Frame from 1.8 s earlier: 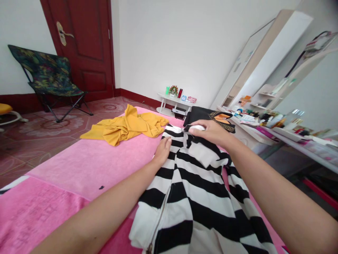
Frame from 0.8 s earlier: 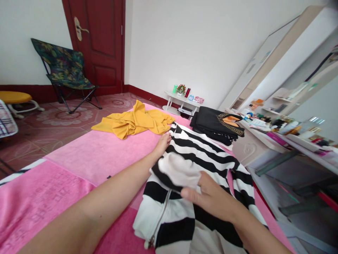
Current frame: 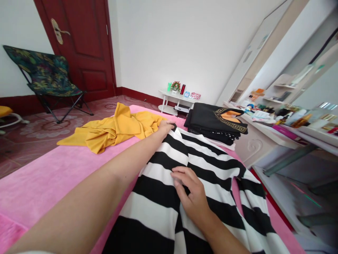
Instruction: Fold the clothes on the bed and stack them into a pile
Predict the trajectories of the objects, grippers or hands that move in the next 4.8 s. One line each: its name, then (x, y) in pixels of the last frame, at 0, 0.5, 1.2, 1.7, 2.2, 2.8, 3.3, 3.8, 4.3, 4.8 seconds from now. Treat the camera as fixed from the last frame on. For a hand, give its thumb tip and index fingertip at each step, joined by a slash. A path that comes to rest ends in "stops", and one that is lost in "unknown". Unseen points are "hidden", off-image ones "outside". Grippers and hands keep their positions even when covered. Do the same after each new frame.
black and white striped sweater: (198, 176) (195, 180) (192, 214) (194, 206) (187, 223) (185, 216) (184, 216) (170, 202) (171, 189) (172, 183)
left hand: (175, 126)/(175, 121) (172, 137)/(174, 132) (173, 172)/(176, 159) (173, 172)/(176, 159) (173, 174)/(182, 163) (174, 173)/(178, 158) (176, 143)/(183, 143) (165, 118)/(173, 118) unknown
right hand: (178, 182)/(170, 175) (170, 184)/(165, 171) (193, 198)/(185, 194) unknown

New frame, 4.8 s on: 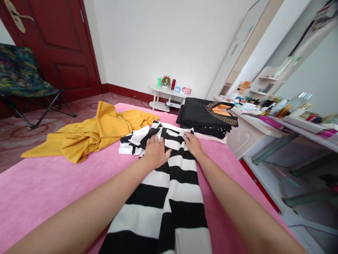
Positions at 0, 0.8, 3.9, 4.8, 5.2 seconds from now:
black and white striped sweater: (166, 183) (166, 204) (174, 185) (175, 186) (171, 204)
left hand: (170, 149)/(162, 137) (170, 156)/(163, 142) (181, 164)/(184, 165) (186, 168)/(184, 152) (181, 162)/(183, 152)
right hand: (187, 138)/(184, 132) (180, 149)/(184, 142) (197, 131)/(193, 128) (188, 132)/(185, 131) (175, 140)/(174, 137)

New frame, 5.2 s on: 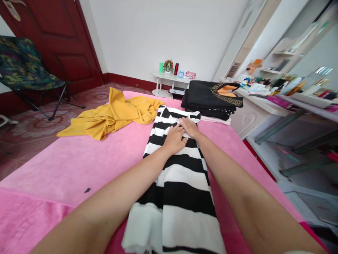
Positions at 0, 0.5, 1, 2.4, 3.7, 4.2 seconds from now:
black and white striped sweater: (180, 173) (178, 178) (176, 170) (179, 139) stops
left hand: (187, 139)/(189, 132) (177, 172)/(183, 156) (126, 217)/(150, 198) (162, 121)/(163, 111) (177, 122)/(171, 117) (164, 115)/(158, 113)
right hand: (181, 122)/(180, 120) (190, 155)/(187, 142) (222, 217)/(205, 198) (199, 125)/(200, 120) (182, 122)/(183, 123) (192, 120)/(202, 120)

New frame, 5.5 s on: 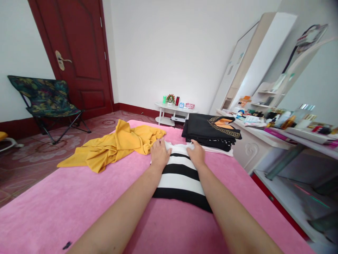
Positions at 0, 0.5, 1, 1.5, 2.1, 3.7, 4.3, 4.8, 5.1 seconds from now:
black and white striped sweater: (180, 173) (180, 175) (180, 176) (180, 175) (179, 174) (178, 181) (181, 180) (183, 173) (205, 183)
left hand: (170, 149)/(164, 139) (174, 151)/(176, 148) (182, 152)/(179, 148) (180, 150)/(178, 146) (173, 149)/(163, 141) (162, 183)/(166, 178) (166, 189)/(170, 176) (197, 215)/(205, 198) (164, 176)/(169, 174)
right hand: (189, 148)/(192, 140) (187, 148)/(188, 144) (187, 148)/(189, 145) (190, 145)/(192, 146) (190, 147)/(195, 148) (204, 182)/(201, 174) (189, 163)/(195, 159) (185, 170)/(184, 161) (211, 171)/(210, 165)

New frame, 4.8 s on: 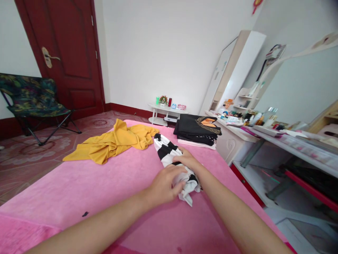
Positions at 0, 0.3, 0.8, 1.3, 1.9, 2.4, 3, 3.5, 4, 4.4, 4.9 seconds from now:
black and white striped sweater: (173, 159) (190, 165) (218, 168) (218, 168) (217, 167) (221, 167) stops
yellow garment: (114, 141) (114, 141) (114, 141) (114, 141) (114, 141) (114, 141) (112, 141) (119, 140) (121, 141) stops
left hand: (182, 183)/(188, 172) (158, 164)/(162, 163) (162, 168)/(166, 168) (162, 167)/(166, 167) (162, 167)/(166, 167) (161, 168)/(165, 168) (133, 146)/(133, 138) (132, 135)/(131, 137) unknown
right hand: (175, 158)/(175, 152) (194, 157)/(194, 153) (217, 156)/(227, 157) (226, 161)/(228, 162) (227, 163)/(228, 160) (193, 158)/(197, 153) (188, 160)/(192, 158) stops

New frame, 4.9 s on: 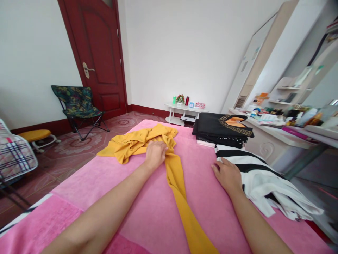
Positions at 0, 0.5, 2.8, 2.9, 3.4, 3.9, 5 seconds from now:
yellow garment: (143, 143) (168, 173) (175, 164) (176, 166) (176, 165) (175, 166) (184, 165)
left hand: (167, 148)/(166, 152) (218, 219)/(217, 212) (140, 128)/(136, 121) (141, 131)/(138, 125) (161, 178)/(172, 167) (156, 155)/(158, 148) (171, 169)/(177, 165)
right hand: (214, 164)/(216, 163) (213, 164)/(212, 166) (219, 151)/(226, 138) (210, 156)/(212, 145) (191, 193)/(180, 176) (189, 194)/(183, 177) unknown

